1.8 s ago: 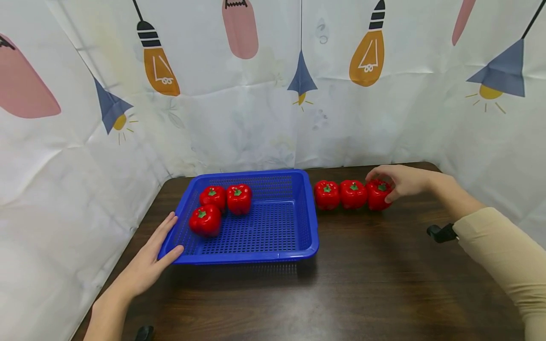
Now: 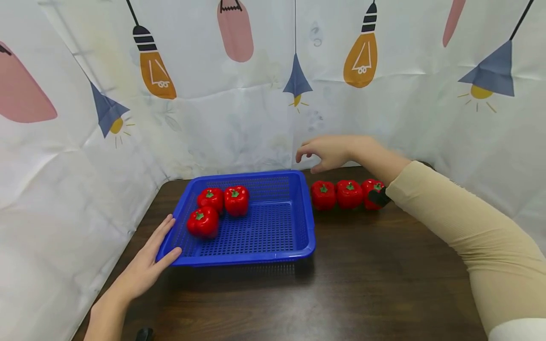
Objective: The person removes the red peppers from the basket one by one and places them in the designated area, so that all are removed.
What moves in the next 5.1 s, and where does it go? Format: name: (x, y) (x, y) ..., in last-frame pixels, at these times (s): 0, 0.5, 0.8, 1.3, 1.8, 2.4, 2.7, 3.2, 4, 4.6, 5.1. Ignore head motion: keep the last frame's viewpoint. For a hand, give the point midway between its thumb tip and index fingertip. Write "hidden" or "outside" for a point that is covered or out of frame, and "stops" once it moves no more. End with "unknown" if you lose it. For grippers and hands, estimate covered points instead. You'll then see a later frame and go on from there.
red bell pepper: (236, 200) (236, 200) (236, 200) (236, 200) (236, 201) (235, 202) (237, 202) (238, 205) (245, 209) (261, 201) (277, 197)
right hand: (297, 169) (260, 182) (244, 194) (234, 201) (228, 201) (223, 204) (225, 206) (225, 208) (233, 214) (249, 207) (267, 203)

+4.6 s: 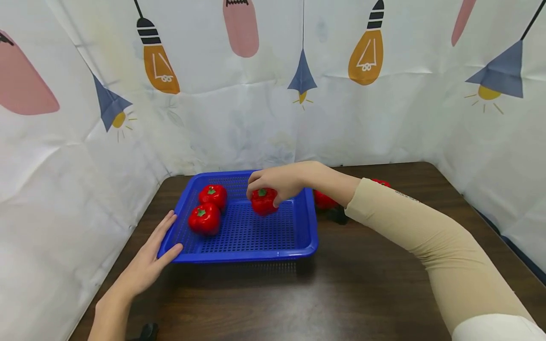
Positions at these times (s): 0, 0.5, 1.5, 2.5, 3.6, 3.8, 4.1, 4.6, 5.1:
red bell pepper: (264, 200) (281, 196) (324, 191) (338, 208) (334, 215) stops
right hand: (253, 205) (271, 202) (315, 195) (331, 215) (326, 224) (326, 223) (325, 220) (314, 198) (287, 189)

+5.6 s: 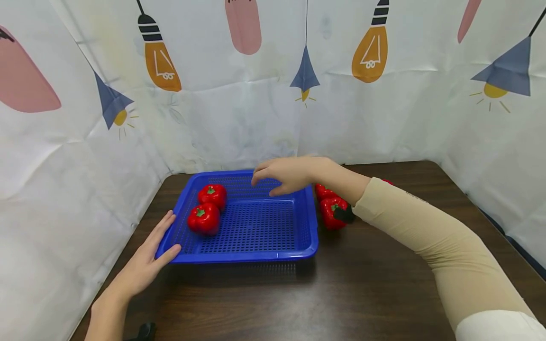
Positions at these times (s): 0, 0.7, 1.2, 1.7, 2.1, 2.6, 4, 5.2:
red bell pepper: (204, 219) (204, 219) (203, 219) (204, 220) (207, 221) (208, 221) (234, 234) (263, 222)
right hand: (252, 193) (207, 215) (196, 217) (193, 222) (191, 221) (195, 227) (225, 240) (252, 229)

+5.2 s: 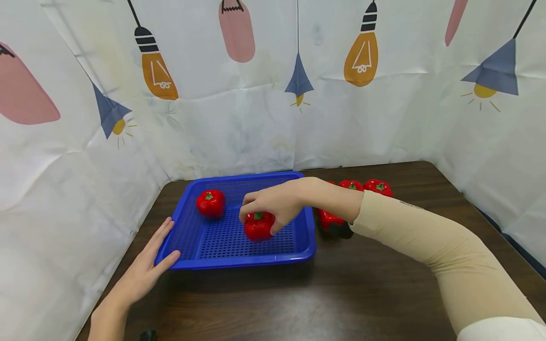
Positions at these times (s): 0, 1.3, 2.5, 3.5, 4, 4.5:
red bell pepper: (259, 225) (304, 201) (357, 195) (365, 211) (364, 216) (362, 215)
right hand: (249, 232) (299, 206) (352, 199) (360, 215) (359, 222) (357, 221)

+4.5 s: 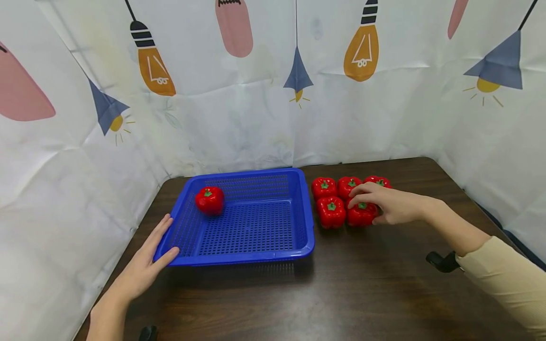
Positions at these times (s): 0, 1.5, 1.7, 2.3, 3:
right hand: (356, 219) (313, 179) (294, 177) (238, 186) (202, 206)

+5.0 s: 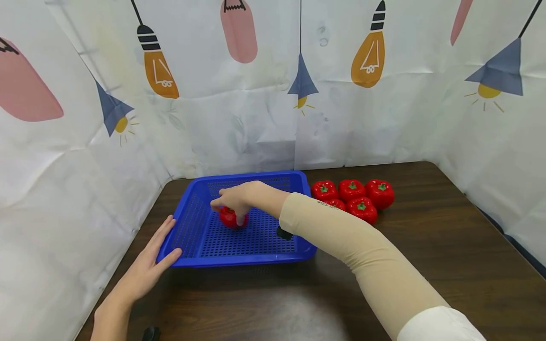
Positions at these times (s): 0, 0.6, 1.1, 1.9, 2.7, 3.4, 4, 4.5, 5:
red bell pepper: (232, 216) (251, 212) (260, 212) (291, 205) (336, 194) (382, 188) (398, 200) (398, 211) (396, 217)
right hand: (217, 220) (238, 217) (250, 217) (282, 211) (329, 200) (375, 192) (393, 204) (392, 217) (391, 222)

